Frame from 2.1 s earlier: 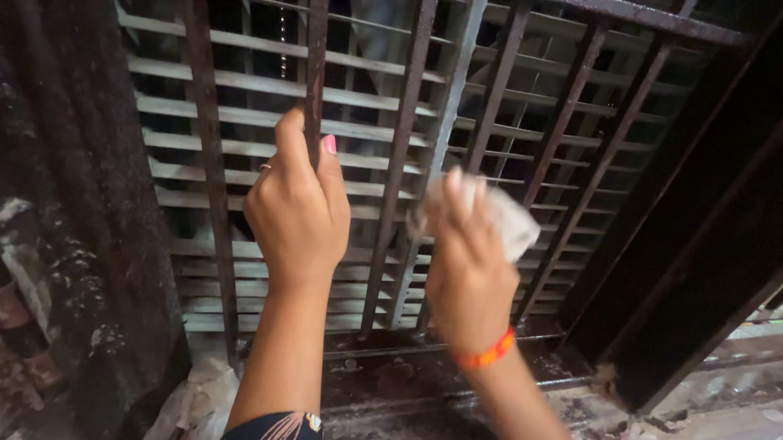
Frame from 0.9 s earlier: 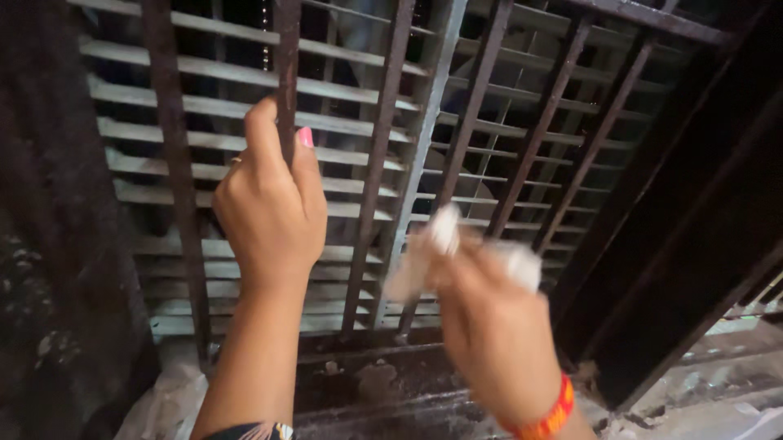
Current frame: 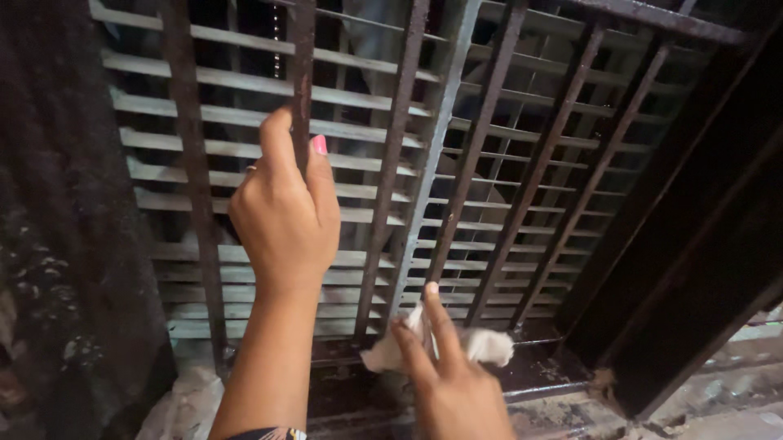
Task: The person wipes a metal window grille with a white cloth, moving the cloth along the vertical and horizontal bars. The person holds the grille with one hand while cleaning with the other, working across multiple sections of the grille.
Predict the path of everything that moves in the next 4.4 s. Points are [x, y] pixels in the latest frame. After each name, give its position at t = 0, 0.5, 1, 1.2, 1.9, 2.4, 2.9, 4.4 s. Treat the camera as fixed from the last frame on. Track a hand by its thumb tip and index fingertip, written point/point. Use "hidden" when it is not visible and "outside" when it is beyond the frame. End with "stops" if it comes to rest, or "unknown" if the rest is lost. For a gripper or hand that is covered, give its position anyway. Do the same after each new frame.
white cloth: [431, 345] [395, 321] [397, 319] [386, 334] [424, 311] [544, 153] [472, 336] [489, 280]
right hand: [427, 364]/[404, 317] [379, 339]/[378, 321] [340, 366]/[336, 338] [327, 386]/[329, 362] [435, 327]/[422, 293] [522, 170]/[524, 129] [494, 341]/[484, 313] [481, 291]/[481, 259]

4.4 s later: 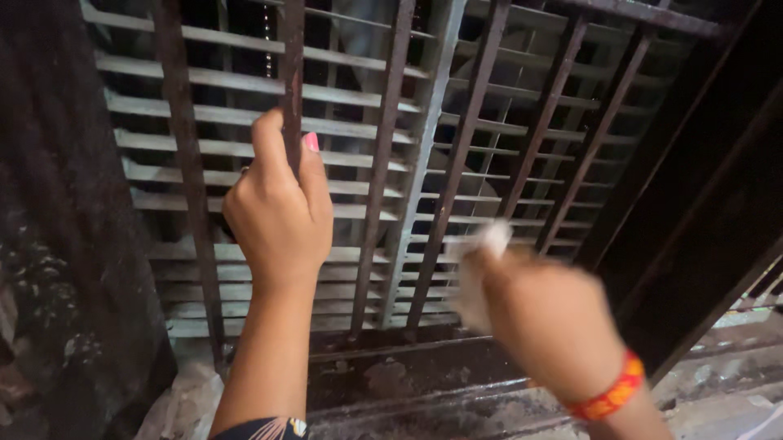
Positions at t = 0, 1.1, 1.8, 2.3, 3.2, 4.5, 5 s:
white cloth: [480, 271] [470, 116] [398, 86] [380, 304] [483, 166] [472, 265] [551, 133]
right hand: [473, 282]/[472, 252] [439, 149]/[483, 77] [368, 134]/[383, 78] [390, 343]/[366, 283] [464, 228]/[454, 203] [460, 305]/[457, 305] [504, 134]/[514, 137]

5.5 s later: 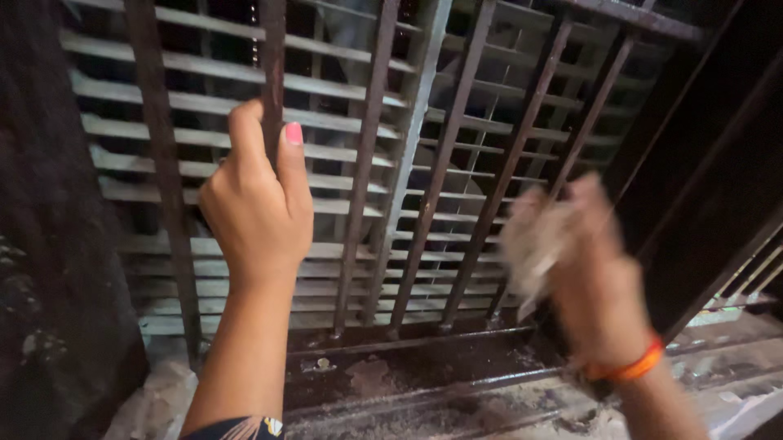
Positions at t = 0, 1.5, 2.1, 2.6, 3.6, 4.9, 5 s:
white cloth: [536, 244] [543, 296] [514, 260] [522, 105] [415, 245] hidden hidden
left hand: [290, 128]/[271, 109] [294, 125]/[275, 109] [291, 126]/[273, 116] [286, 125]/[264, 100] [282, 127]/[257, 103] [373, 201]/[392, 161] [379, 224]/[399, 181]
right hand: [532, 243]/[530, 196] [536, 313]/[540, 276] [497, 272]/[539, 256] [498, 111]/[534, 107] [388, 261]/[422, 201] [296, 215]/[321, 201] [300, 235]/[306, 209]

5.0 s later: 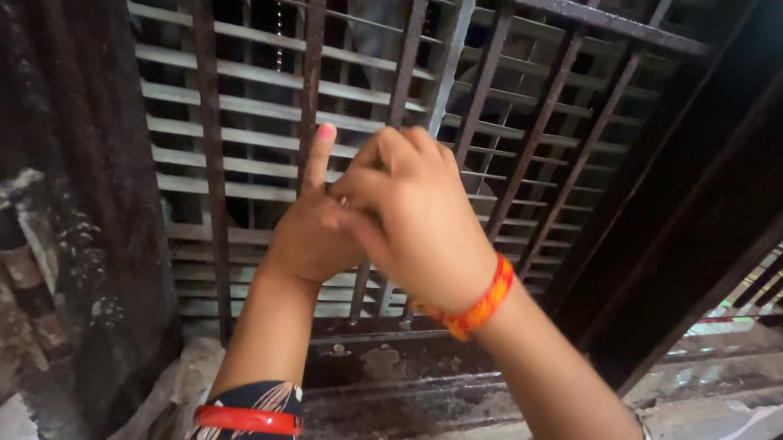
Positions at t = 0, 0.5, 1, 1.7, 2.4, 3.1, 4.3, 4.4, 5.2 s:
white cloth: hidden [416, 206] [415, 210] [420, 130] [374, 98] [420, 64] [404, 200] [396, 246] [402, 278]
left hand: [404, 216]/[423, 179] [391, 202]/[404, 187] [395, 217]/[384, 199] [414, 185]/[427, 150] [424, 103]/[435, 89] [431, 66]/[393, 5] [398, 212]/[377, 155] [392, 253]/[371, 200] [408, 237]/[374, 204]
right hand: [339, 221]/[345, 199] [441, 182]/[417, 150] [506, 147]/[569, 107] [503, 152]/[568, 105] [502, 155]/[567, 108] [503, 154]/[573, 105] [517, 165]/[573, 110] [515, 168]/[571, 112] [507, 165]/[565, 113]

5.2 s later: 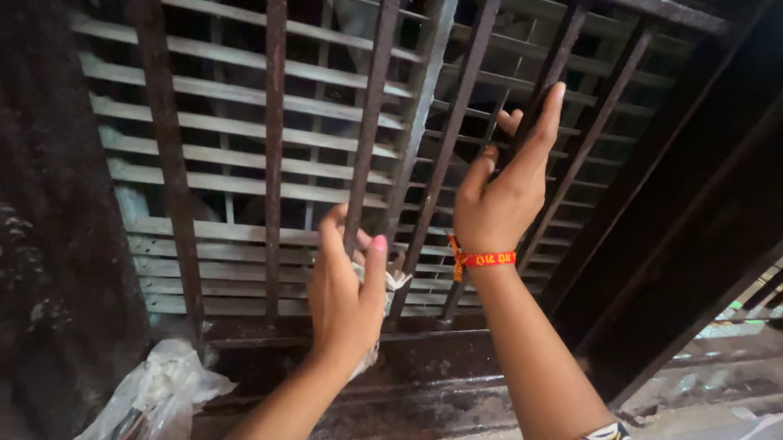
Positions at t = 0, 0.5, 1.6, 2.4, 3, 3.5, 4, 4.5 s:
white cloth: [379, 281] [396, 109] [350, 297] [236, 243] [316, 346] [311, 332] [307, 319] [356, 311]
left hand: [387, 237]/[350, 199] [394, 130]/[378, 50] [332, 293]/[311, 208] [346, 193]/[325, 122] [287, 318]/[297, 304] [317, 343]/[310, 327] [299, 366]/[291, 367] [308, 259]/[303, 255]

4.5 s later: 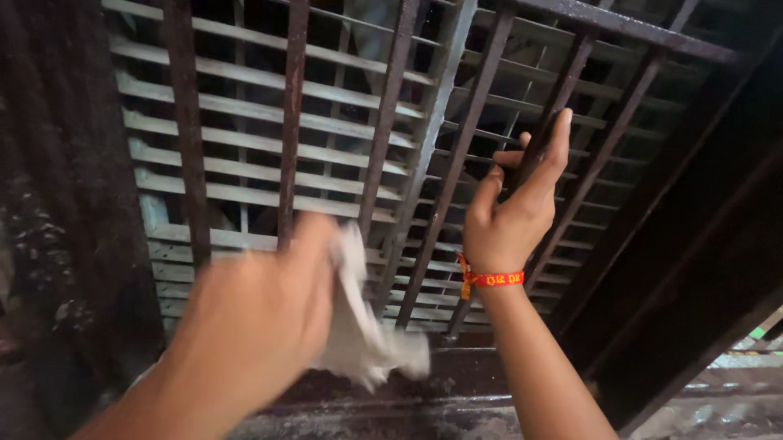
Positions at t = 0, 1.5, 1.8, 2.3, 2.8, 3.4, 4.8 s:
white cloth: [365, 324] [395, 260] [429, 220] [373, 79] [357, 193] [355, 231] [327, 51]
left hand: [320, 273]/[316, 268] [362, 237]/[344, 172] [405, 238]/[414, 223] [314, 89]/[267, 24] [304, 131]/[284, 101] [311, 135]/[301, 112] [287, 143]/[298, 106]
right hand: [504, 175]/[569, 121] [503, 225]/[540, 189] [398, 271]/[435, 221] [350, 108]/[421, 56] [347, 226]/[370, 193] [347, 244]/[355, 233] [336, 104]/[337, 41]

